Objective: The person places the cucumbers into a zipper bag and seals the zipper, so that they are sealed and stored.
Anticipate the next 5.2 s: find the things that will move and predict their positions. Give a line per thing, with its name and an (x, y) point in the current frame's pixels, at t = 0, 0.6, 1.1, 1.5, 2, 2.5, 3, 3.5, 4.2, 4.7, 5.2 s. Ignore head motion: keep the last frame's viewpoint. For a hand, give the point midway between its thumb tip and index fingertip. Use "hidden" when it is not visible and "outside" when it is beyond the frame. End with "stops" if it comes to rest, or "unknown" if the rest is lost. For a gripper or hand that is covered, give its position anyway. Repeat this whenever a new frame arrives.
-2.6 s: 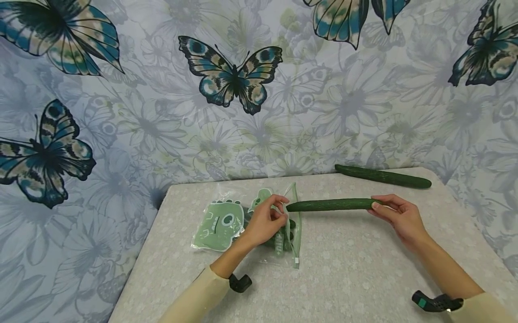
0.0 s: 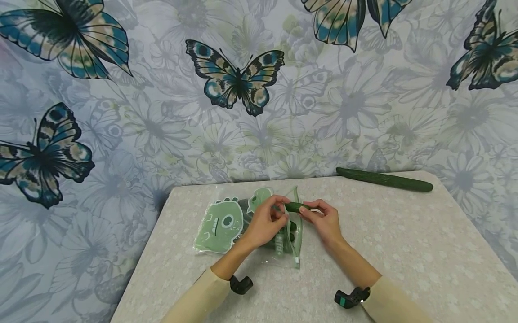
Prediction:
long green cucumber: (270, 206) (261, 209) (256, 210) (253, 211) hidden hidden hidden hidden hidden hidden hidden
long green cucumber: (384, 179) (384, 179) (384, 179) (384, 179) (384, 179) (384, 179) (387, 183) (390, 185) (388, 184) (379, 197) (365, 207)
right hand: (295, 207) (282, 211) (284, 214) (282, 214) (325, 205) (399, 186) (417, 186) (415, 191) (416, 189) (412, 199) (402, 206)

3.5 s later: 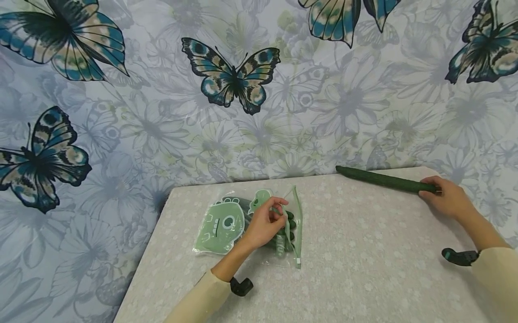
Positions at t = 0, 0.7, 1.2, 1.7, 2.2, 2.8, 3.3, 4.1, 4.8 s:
long green cucumber: (388, 181) (386, 180) (376, 194) (362, 204) (329, 207) (305, 206) (290, 205) (275, 201) (269, 199)
right hand: (414, 187) (414, 185) (410, 196) (400, 203) (363, 206) (332, 205) (313, 207) (299, 205) (290, 203)

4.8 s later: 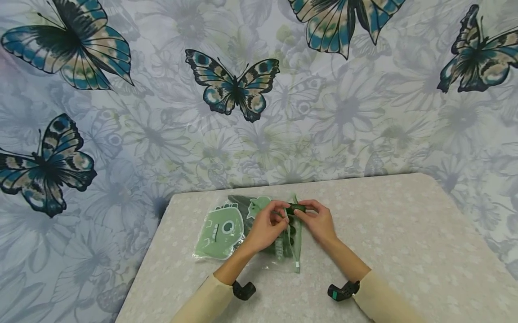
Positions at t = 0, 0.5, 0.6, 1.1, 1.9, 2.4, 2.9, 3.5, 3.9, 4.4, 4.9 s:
long green cucumber: (269, 203) (265, 203) (262, 203) (260, 203) (257, 204) (254, 204) stops
left hand: (282, 213) (278, 212) (278, 213) (279, 213) (281, 212) (280, 211) (283, 210) (278, 227) (269, 257) (274, 266) (278, 261)
right hand: (289, 207) (289, 209) (286, 208) (285, 207) (289, 208) (286, 208) (291, 206) (303, 228) (295, 256) (290, 263) (286, 256)

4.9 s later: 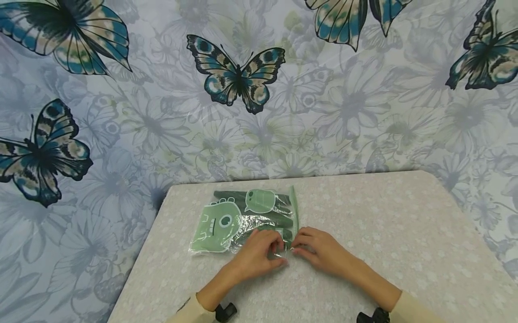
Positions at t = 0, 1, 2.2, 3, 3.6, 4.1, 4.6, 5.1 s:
left hand: (278, 255) (283, 244) (281, 240) (278, 237) stops
right hand: (286, 251) (287, 243) (290, 224) (289, 210) (289, 202) (288, 198) (289, 193) (288, 191)

